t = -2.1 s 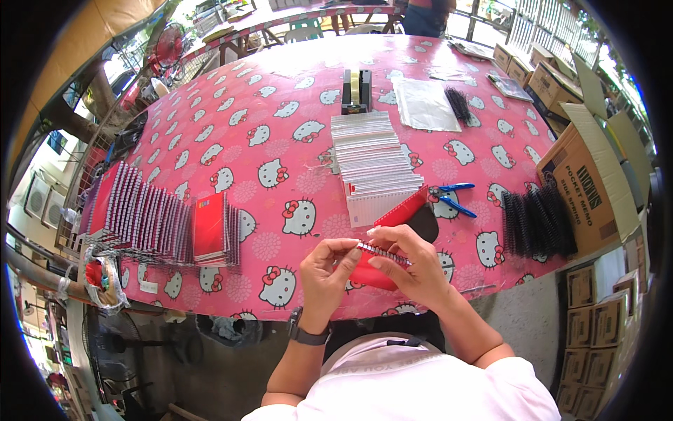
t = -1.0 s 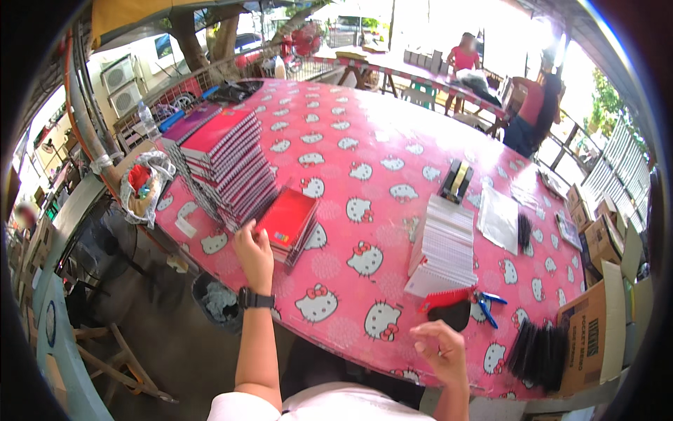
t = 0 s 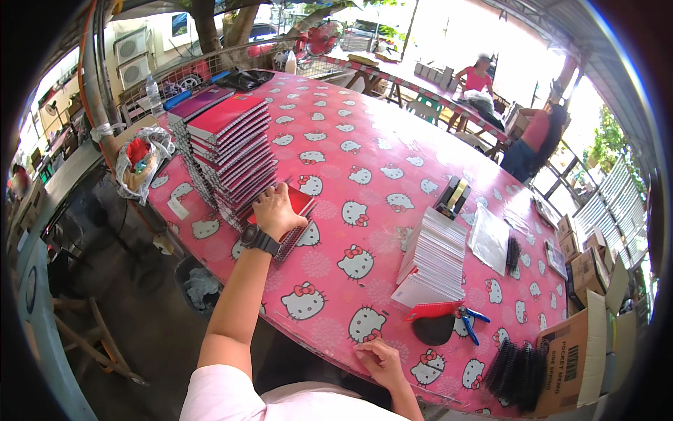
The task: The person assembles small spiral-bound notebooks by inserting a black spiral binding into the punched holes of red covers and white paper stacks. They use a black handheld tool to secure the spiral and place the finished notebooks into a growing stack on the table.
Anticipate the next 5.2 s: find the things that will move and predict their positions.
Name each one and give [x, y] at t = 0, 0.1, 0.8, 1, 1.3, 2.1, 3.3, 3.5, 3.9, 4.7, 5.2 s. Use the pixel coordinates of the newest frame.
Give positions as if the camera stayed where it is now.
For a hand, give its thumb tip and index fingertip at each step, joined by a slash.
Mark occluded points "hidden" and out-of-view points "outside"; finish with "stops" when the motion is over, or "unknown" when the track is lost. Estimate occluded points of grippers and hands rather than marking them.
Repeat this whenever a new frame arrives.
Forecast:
red spiral notebook: [294, 204] [296, 204] [291, 205] [282, 212] stops
red spiral notebook: [433, 309] [433, 309] [433, 309] [433, 309] [433, 309] [433, 309] [433, 309] [431, 306] [405, 289] [368, 319] [377, 322]
left hand: [304, 225]/[279, 187] [302, 225]/[279, 187] [303, 212]/[273, 174] [415, 274]/[427, 237] outside outside [417, 318]/[418, 274] [414, 293]/[416, 269] [387, 282]/[386, 271] [361, 320]/[359, 300] [370, 326]/[386, 318]
right hand: [358, 355]/[358, 348] [360, 353]/[361, 346] [357, 351]/[358, 344] [361, 350]/[361, 343] [362, 348]/[362, 342] [363, 347]/[361, 344] [364, 360]/[363, 351] [409, 347]/[410, 341] [424, 332]/[441, 318] [392, 319]/[392, 317] [398, 319]/[406, 313]

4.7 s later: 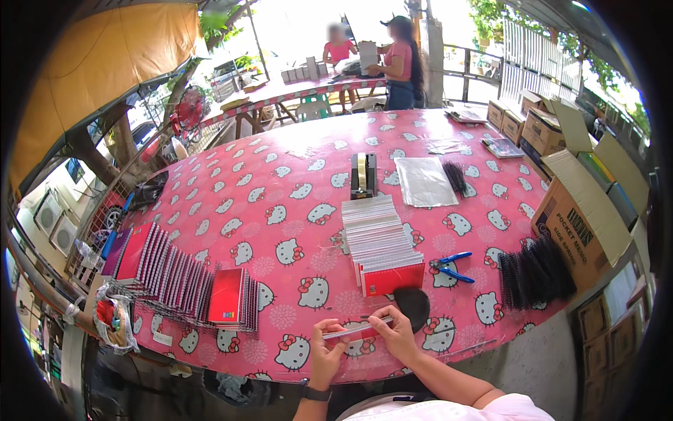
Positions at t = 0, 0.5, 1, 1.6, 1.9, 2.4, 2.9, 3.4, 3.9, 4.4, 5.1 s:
red spiral notebook: [353, 332] [359, 331] [366, 330] [368, 329] [371, 332] [374, 330] [376, 330] [376, 330] [374, 330] [372, 330] [370, 335]
black spiral coil: hidden hidden hidden hidden hidden hidden hidden hidden hidden [505, 267] [412, 332]
bunch of black spiral coils: [512, 280] [512, 280] [512, 280] [512, 280] [512, 280] [490, 289] [498, 268] [488, 280] [497, 274] stops
left hand: [348, 336]/[334, 322] [356, 338]/[363, 324] [360, 334]/[365, 326] [359, 333]/[368, 326] [364, 333]/[371, 323] [370, 331]/[378, 322] [369, 332]/[375, 323] [370, 332]/[376, 323] [368, 331]/[373, 323] [369, 331]/[376, 323] [377, 336]/[377, 328]
right hand: [372, 318]/[372, 316] [376, 316]/[380, 306] [486, 274]/[499, 263] [486, 276]/[501, 266] [482, 270]/[484, 263] [496, 254]/[488, 254] [491, 271]/[507, 258] [476, 278]/[496, 259] [498, 259]/[511, 255] [501, 257]/[513, 254] [403, 332]/[390, 326]

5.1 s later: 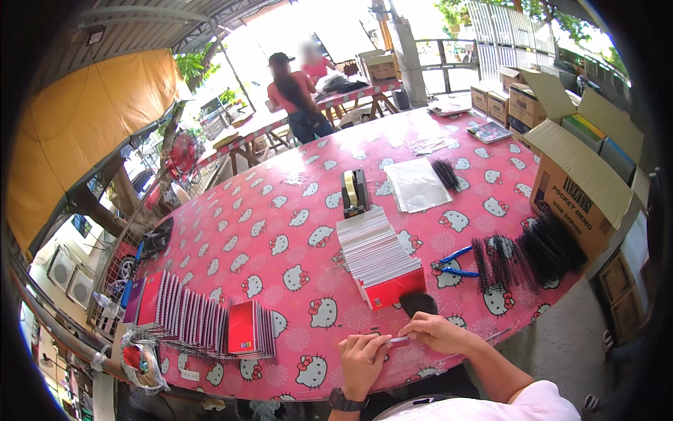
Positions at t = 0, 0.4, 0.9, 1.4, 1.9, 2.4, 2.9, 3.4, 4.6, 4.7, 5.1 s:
black handheld pad tool: [419, 304] [419, 304] [419, 304] [419, 304] [419, 304] [419, 304] [419, 304] [415, 313] [409, 332] stops
left hand: [390, 345]/[388, 337] [393, 347]/[390, 340] [393, 345]/[391, 339] [393, 347]/[391, 340] [396, 352]/[395, 343] [401, 347]/[400, 337] [406, 348]/[404, 335] [408, 348]/[402, 339] [387, 350]/[382, 342] [387, 349]/[381, 340] [387, 354]/[377, 332]
right hand: [415, 337]/[400, 333] [413, 343]/[403, 337] [411, 343]/[402, 337] [413, 348]/[410, 339] [410, 345]/[406, 336] [414, 343]/[408, 328] [417, 333]/[413, 310] [429, 338]/[421, 304] [414, 337]/[400, 331] [411, 337]/[398, 332] [409, 337]/[394, 335]

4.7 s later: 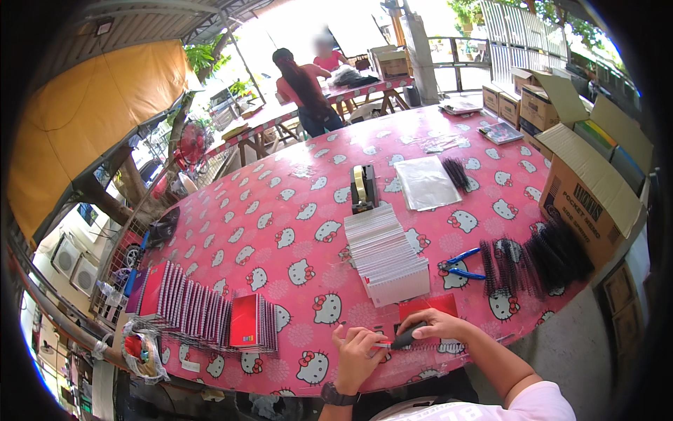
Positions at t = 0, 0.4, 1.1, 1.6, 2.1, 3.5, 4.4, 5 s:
red spiral notebook: [374, 344] [373, 348] [375, 346] [372, 344] [379, 349] [375, 354] [231, 338] [248, 327]
black handheld pad tool: [408, 335] [409, 338] [397, 333] [384, 336] [374, 337] [404, 312] stops
black spiral coil: [431, 347] [421, 350] [403, 350] [395, 346] [388, 350] [379, 344] [238, 332] [249, 325]
left hand: [388, 350]/[382, 340] [388, 354]/[379, 332] [358, 342]/[353, 330] [356, 342]/[351, 326] [354, 343]/[352, 327] [363, 350]/[360, 343] [219, 287]/[224, 291] [268, 303]/[252, 280]
right hand: [413, 339]/[400, 333] [412, 339]/[396, 336] [398, 331]/[387, 330] [386, 335]/[379, 331] [381, 336]/[374, 330] [364, 357]/[368, 338] [400, 331]/[396, 316] [459, 302]/[457, 281]

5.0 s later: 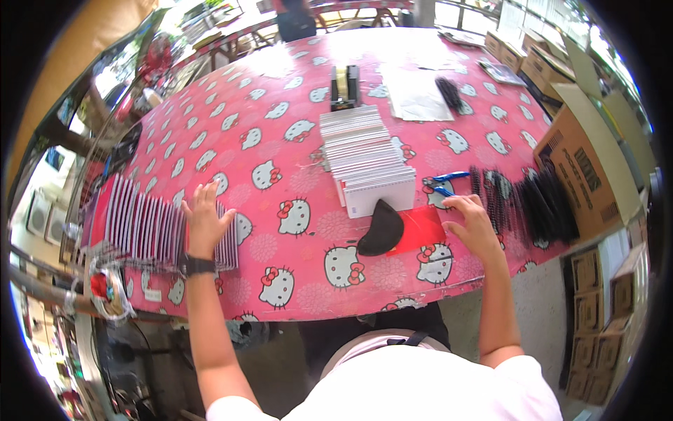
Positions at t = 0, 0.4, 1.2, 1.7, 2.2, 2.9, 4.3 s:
red notebook cover with punched pages: [417, 228] [418, 231] [377, 194] [367, 237] [376, 229] [376, 241] [363, 246]
black handheld pad tool: [382, 230] [385, 233] [295, 247] [289, 249] stops
black spiral coil: [476, 189] [476, 189] [476, 189] [476, 189] [476, 189] [474, 192] [420, 229]
left hand: [231, 209]/[215, 182] [389, 253]/[373, 230] [292, 243]/[271, 221] [354, 238]/[344, 221] [373, 245]/[381, 226] [385, 244]/[386, 238] [382, 248]/[378, 239]
right hand: [445, 226]/[447, 203] [427, 242]/[430, 210] [401, 186]/[403, 178] [389, 223]/[393, 214] [379, 225]/[382, 214] [467, 188]/[477, 180] [408, 235]/[402, 226]

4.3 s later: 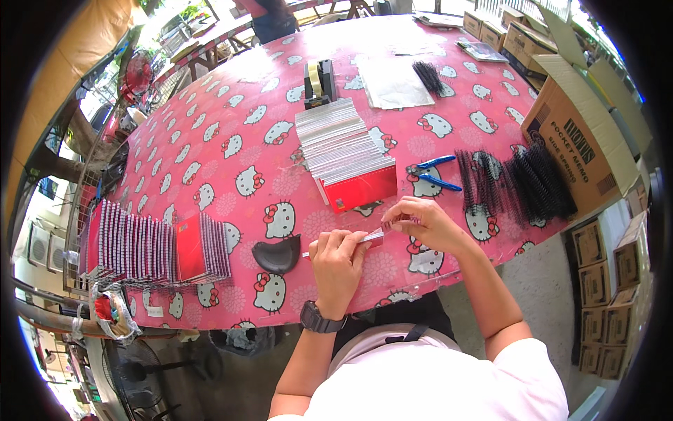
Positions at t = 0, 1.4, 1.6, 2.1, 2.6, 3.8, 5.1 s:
left hand: [368, 244]/[363, 235] [367, 240]/[356, 233] [362, 244]/[359, 236] [364, 243]/[360, 236] [366, 246]/[362, 241] [364, 252]/[363, 246] [363, 262]/[372, 247]

